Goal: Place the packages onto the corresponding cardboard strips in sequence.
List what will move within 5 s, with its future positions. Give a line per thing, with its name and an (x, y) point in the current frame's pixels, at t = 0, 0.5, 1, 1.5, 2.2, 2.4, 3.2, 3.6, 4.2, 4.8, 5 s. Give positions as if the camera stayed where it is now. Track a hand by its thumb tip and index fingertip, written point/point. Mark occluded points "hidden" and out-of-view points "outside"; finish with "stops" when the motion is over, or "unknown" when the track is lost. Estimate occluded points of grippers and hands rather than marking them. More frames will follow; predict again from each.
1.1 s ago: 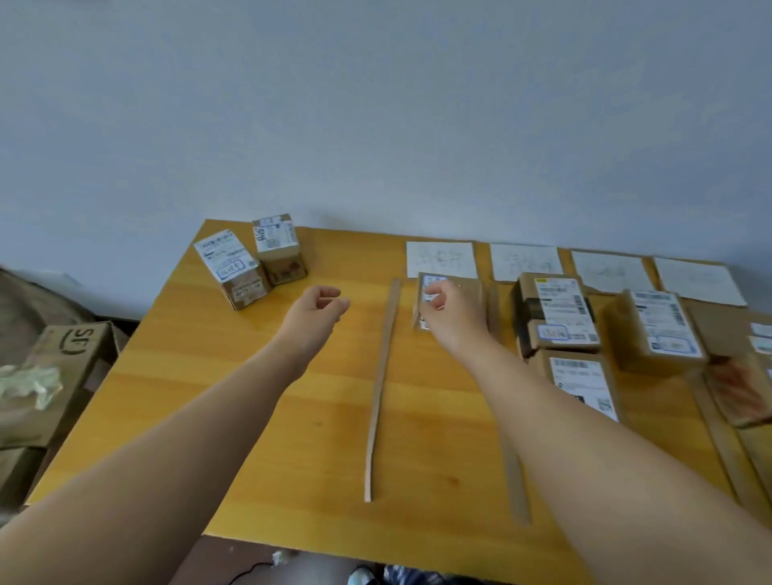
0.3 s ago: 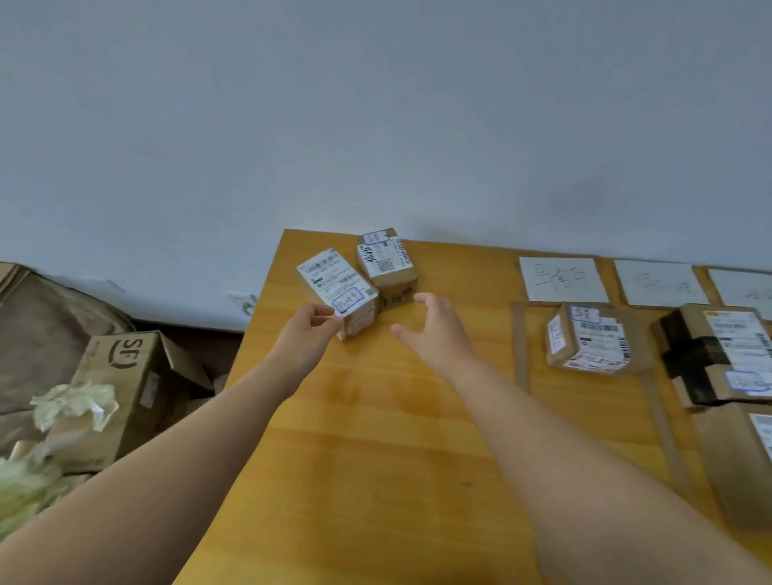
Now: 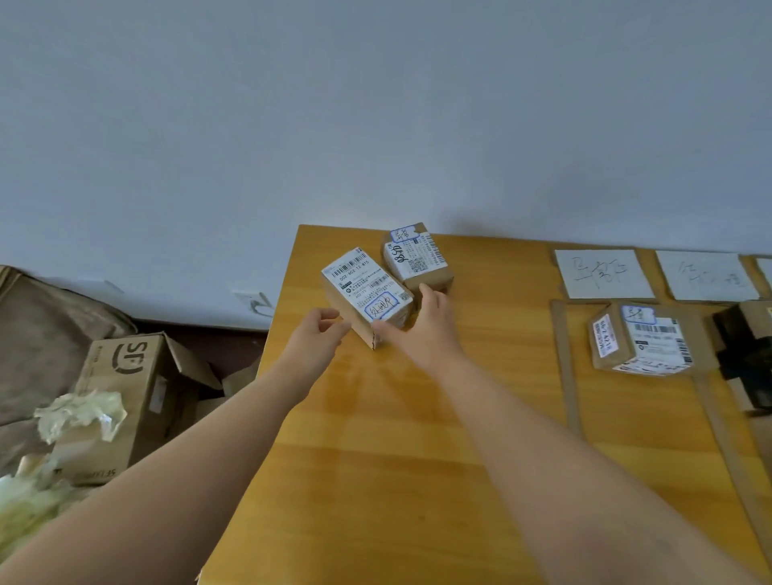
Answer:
tall cardboard box with full white barcode label: (367, 297) (356, 323) (404, 259) (454, 248) (693, 342) outside outside outside outside outside outside
left hand: (349, 317)/(341, 311) (324, 317)/(346, 326) (362, 267)/(364, 275) (411, 250)/(402, 262) (643, 338)/(626, 332) (758, 388)/(740, 379) outside outside outside outside outside
right hand: (376, 319)/(423, 285) (373, 311)/(378, 330) (431, 266)/(424, 259) (506, 259)/(481, 238) (758, 359)/(726, 344) outside outside outside outside outside outside

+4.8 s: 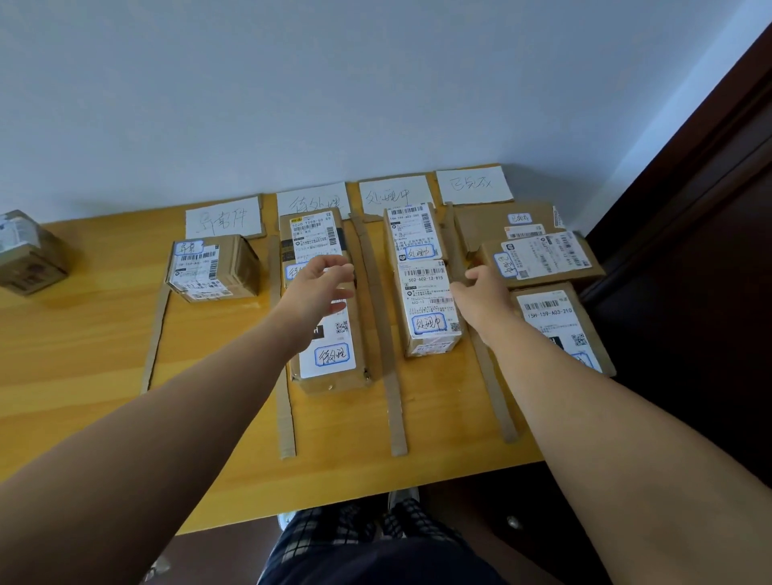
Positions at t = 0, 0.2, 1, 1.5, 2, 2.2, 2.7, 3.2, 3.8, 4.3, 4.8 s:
small cardboard box with QR label and black handwritten number: (29, 253) (29, 253) (29, 253) (29, 253) (32, 257) (21, 260) outside outside outside (78, 305) (186, 353)
left hand: (349, 266)/(352, 262) (335, 254)/(339, 250) (18, 274)/(22, 268) outside outside outside outside outside outside outside/(46, 267) (79, 332)/(97, 320)
right hand: (457, 282)/(468, 269) (452, 258)/(458, 245) (124, 252)/(128, 245) (3, 258)/(47, 243) (7, 240)/(37, 232) outside/(25, 240) outside outside outside (44, 295)/(58, 294) (154, 335)/(195, 336)

